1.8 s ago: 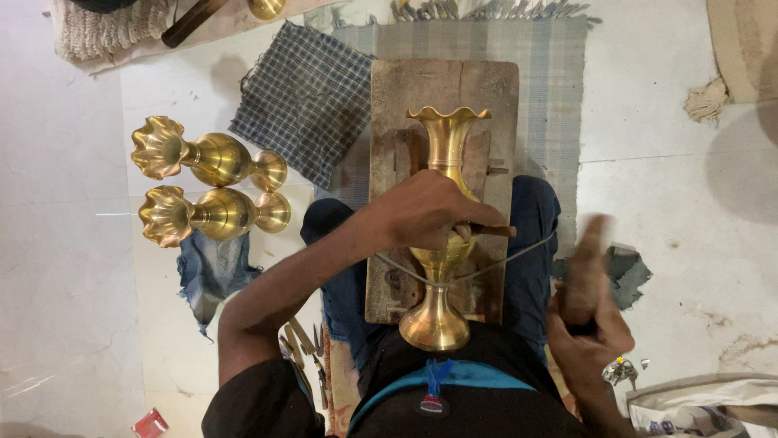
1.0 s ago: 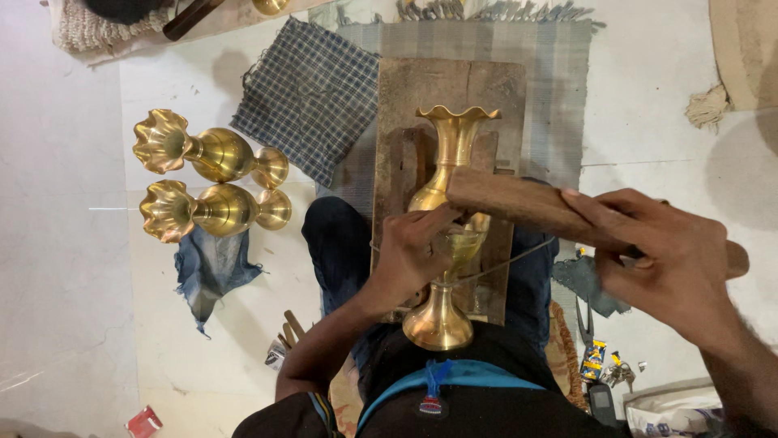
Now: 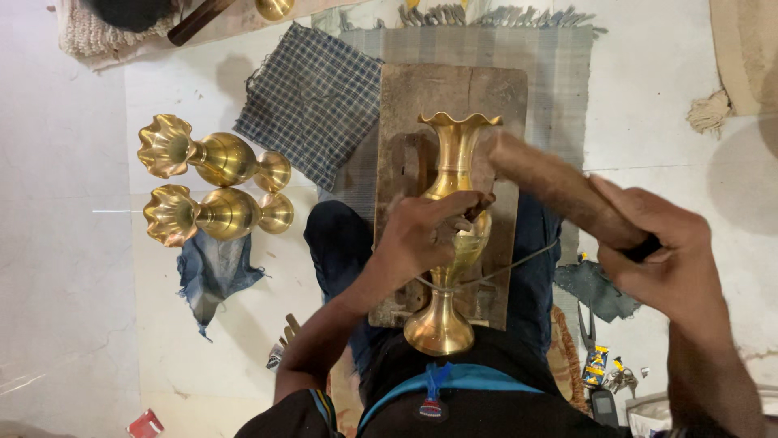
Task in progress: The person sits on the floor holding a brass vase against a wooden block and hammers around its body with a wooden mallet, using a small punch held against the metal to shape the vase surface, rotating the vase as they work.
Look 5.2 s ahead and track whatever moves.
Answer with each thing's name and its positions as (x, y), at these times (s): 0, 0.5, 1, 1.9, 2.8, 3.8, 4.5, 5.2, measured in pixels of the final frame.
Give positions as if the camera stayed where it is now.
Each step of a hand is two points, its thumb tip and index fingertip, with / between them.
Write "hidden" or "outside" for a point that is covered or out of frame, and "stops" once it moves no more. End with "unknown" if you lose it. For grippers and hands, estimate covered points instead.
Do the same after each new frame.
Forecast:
wooden stick mallet: (574, 198) (551, 254) (563, 259) (569, 186) (567, 142) (571, 139) (543, 127) (524, 109)
small metal punch: (478, 207) (500, 221) (494, 226) (453, 213) (458, 186) (454, 180) (447, 185) (410, 183)
left hand: (449, 247)/(477, 193) (475, 221)/(514, 211) (469, 230)/(510, 217) (446, 233)/(458, 203) (450, 211)/(454, 182) (443, 210)/(451, 173) (441, 215)/(444, 180) (419, 192)/(413, 169)
right hand: (619, 259)/(590, 191) (547, 299)/(564, 250) (571, 292)/(596, 256) (612, 208)/(553, 161) (600, 173)/(559, 116) (595, 167)/(558, 121) (577, 162)/(505, 116) (551, 161)/(529, 109)

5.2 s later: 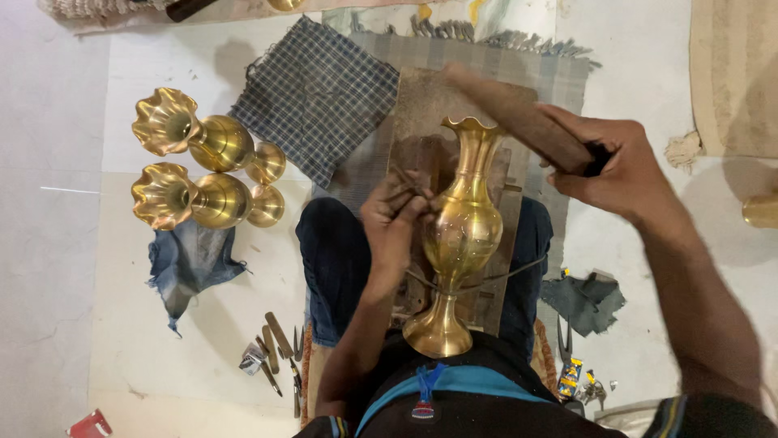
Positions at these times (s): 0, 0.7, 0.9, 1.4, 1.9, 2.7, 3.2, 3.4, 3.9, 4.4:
wooden stick mallet: (535, 127) (472, 338) (469, 346) (445, 352) (524, 307) (601, 289) (575, 257) (592, 236) (560, 244) (577, 260)
small metal punch: (413, 187) (423, 277) (413, 270) (402, 249) (498, 187) (507, 232) (502, 223) (498, 216) (504, 219) (505, 227)
left hand: (422, 197)/(418, 174) (438, 295)/(435, 274) (428, 287)/(424, 264) (411, 260)/(405, 241) (480, 202)/(514, 184) (482, 230)/(522, 231) (477, 231)/(514, 218) (471, 229)/(502, 207) (479, 228)/(519, 209) (477, 230)/(520, 220)
right hand: (555, 179)/(540, 128) (483, 349)/(480, 322) (475, 352)/(475, 330) (466, 369)/(461, 341) (506, 338)/(513, 323) (568, 322)/(610, 283) (576, 298)/(606, 252) (586, 284)/(606, 227) (552, 290)/(575, 234) (580, 298)/(611, 253)

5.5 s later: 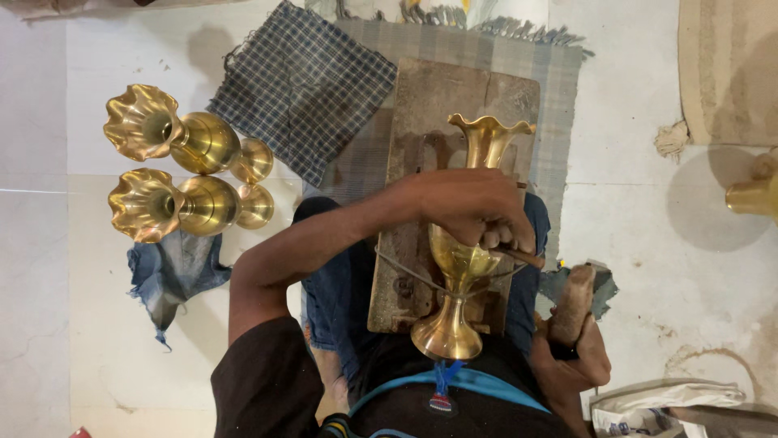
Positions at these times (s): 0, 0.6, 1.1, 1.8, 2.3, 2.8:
wooden stick mallet: (569, 311) (575, 290) (629, 247) (577, 201) (555, 217) (628, 231)
small metal punch: (518, 255) (515, 244) (500, 227) (465, 209) (487, 210) (500, 220)
left hand: (499, 243)/(532, 250) (491, 236)/(527, 238) (479, 242)/(511, 215) (458, 240)/(473, 192) (465, 240)/(494, 195) (482, 234)/(520, 206)
right hand: (547, 321)/(571, 307) (564, 326)/(591, 298) (612, 291)/(637, 246) (621, 242)/(575, 169) (562, 267)/(567, 209) (607, 276)/(632, 221)

